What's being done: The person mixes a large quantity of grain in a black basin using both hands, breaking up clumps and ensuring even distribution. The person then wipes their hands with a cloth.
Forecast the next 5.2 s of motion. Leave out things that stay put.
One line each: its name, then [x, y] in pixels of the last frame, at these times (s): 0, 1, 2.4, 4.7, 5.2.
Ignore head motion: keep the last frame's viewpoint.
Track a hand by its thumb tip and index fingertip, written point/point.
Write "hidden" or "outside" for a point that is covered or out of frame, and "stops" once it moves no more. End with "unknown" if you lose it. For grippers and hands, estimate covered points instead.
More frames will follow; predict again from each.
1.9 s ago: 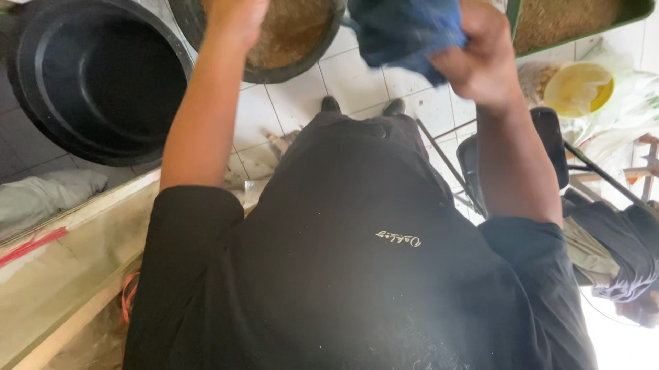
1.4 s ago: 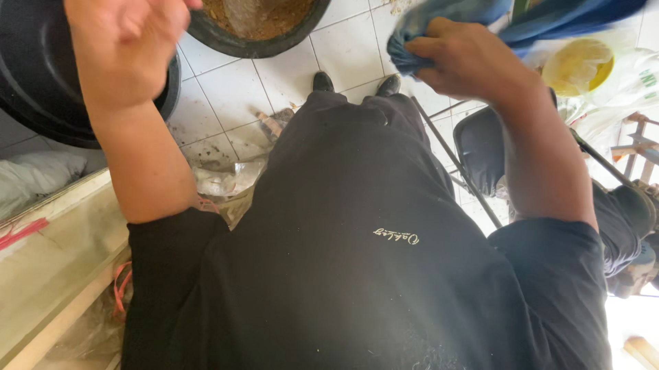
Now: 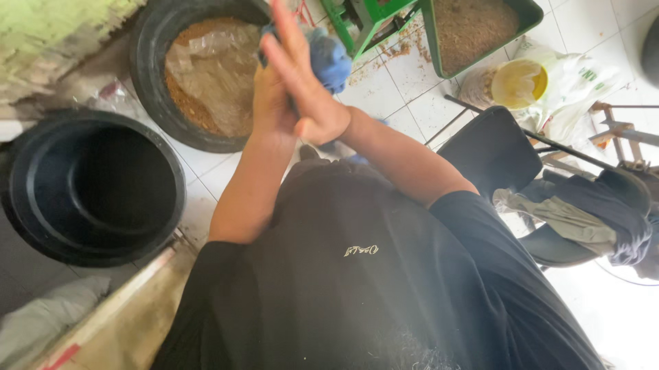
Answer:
blue cloth: [324, 60] [272, 88] [271, 219] [295, 101] [295, 100]
left hand: [289, 89]/[279, 35] [248, 65]/[247, 59] [254, 216]/[251, 220] [305, 106]/[292, 104] [305, 106]/[292, 104]
right hand: [308, 127]/[274, 38] [311, 114]/[302, 109] outside unknown

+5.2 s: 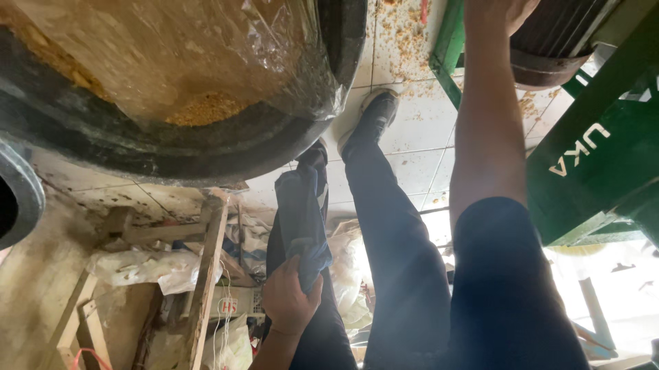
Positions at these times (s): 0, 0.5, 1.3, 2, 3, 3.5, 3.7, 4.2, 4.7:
blue cloth: [304, 228] [296, 233] outside outside outside outside outside outside outside
left hand: [318, 271]/[296, 255] [307, 273]/[288, 257] outside outside outside outside outside outside outside

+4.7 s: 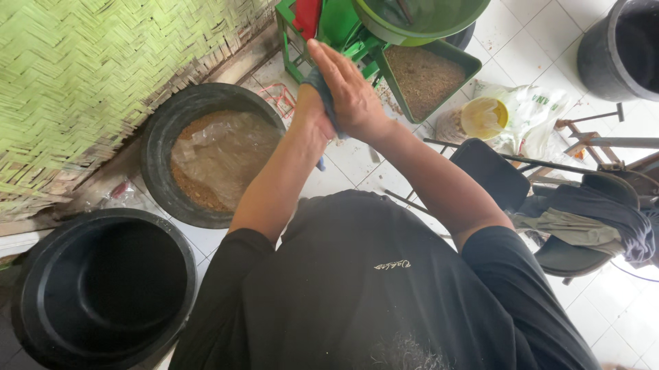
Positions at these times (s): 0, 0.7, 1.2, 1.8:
blue cloth: [321, 92] [307, 96] [301, 107] [300, 92]
left hand: [319, 58]/[337, 61] [282, 65]/[296, 76] [280, 90]/[300, 87] [288, 101]/[307, 90]
right hand: [326, 88]/[316, 45] [308, 136]/[295, 96] [339, 112]/[333, 84] [321, 129]/[312, 100]

